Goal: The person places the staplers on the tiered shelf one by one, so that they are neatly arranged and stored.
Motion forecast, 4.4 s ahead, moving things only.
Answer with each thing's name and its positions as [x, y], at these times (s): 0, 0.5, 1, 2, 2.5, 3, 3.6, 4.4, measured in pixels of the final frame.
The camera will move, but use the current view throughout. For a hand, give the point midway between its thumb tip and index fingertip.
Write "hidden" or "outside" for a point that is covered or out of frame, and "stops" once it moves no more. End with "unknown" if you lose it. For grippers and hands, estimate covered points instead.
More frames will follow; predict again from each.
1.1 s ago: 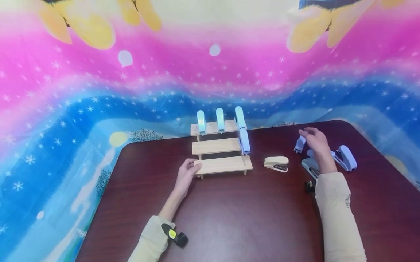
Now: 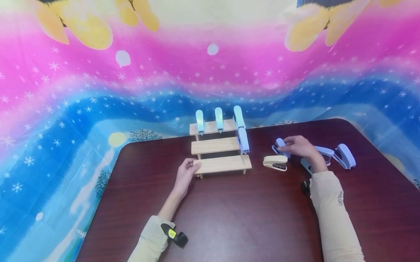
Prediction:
purple stapler: [281, 148] [271, 148] [277, 134] [270, 124] [256, 127] [237, 128] [229, 137] [223, 146]
right hand: [284, 145] [275, 147] [282, 128] [276, 118] [261, 121] [241, 123] [231, 132] [223, 141]

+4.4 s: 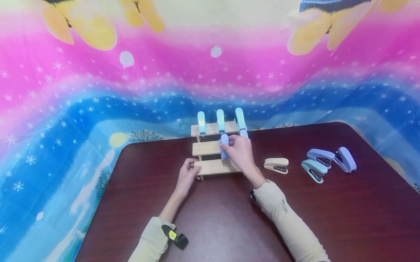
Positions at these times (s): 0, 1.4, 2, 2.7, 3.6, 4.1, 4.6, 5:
right hand: [225, 143] [223, 138] [241, 123] [298, 118] [318, 138] [320, 151] unknown

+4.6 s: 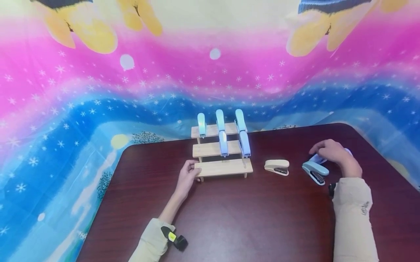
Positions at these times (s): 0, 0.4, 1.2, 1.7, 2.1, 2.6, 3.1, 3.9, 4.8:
purple stapler: [318, 158] [317, 159] [315, 155] [314, 155] [314, 154] [312, 150] [304, 141] [285, 133] [249, 128]

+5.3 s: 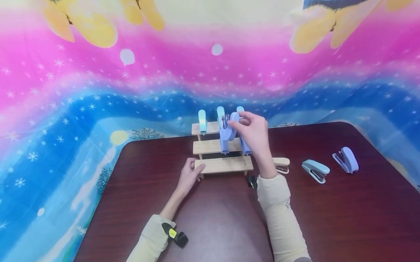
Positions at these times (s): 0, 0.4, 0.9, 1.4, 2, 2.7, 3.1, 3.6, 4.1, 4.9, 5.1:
purple stapler: [230, 127] [216, 135] [209, 144] [206, 146] stops
right hand: [234, 117] [218, 126] [210, 140] [204, 140] [204, 141] [204, 141] [203, 139] [215, 126] [255, 118] [285, 143] [282, 156]

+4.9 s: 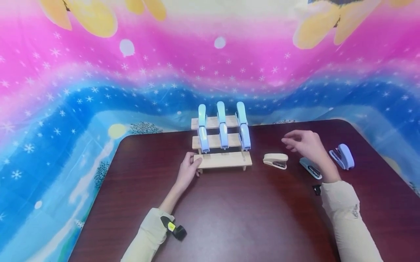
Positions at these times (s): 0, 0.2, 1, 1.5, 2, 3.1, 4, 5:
cream stapler: [276, 160] [276, 160] [280, 169] [279, 165] [268, 161] [251, 162] stops
right hand: [285, 139] [281, 152] [278, 166] [279, 162] [269, 155] [252, 156] stops

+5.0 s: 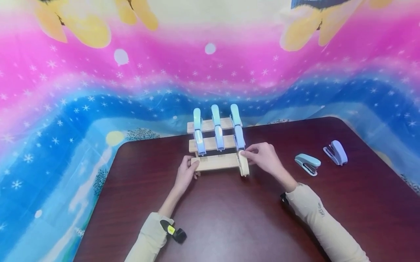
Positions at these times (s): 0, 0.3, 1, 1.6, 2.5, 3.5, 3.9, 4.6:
cream stapler: [243, 163] [243, 163] [237, 163] [235, 159] stops
purple stapler: [336, 153] [336, 153] [336, 153] [336, 153] [336, 153] [336, 153] [336, 152] [334, 143]
right hand: [245, 154] [244, 154] [239, 155] [237, 160] [278, 130] [340, 131] [338, 143] [340, 139]

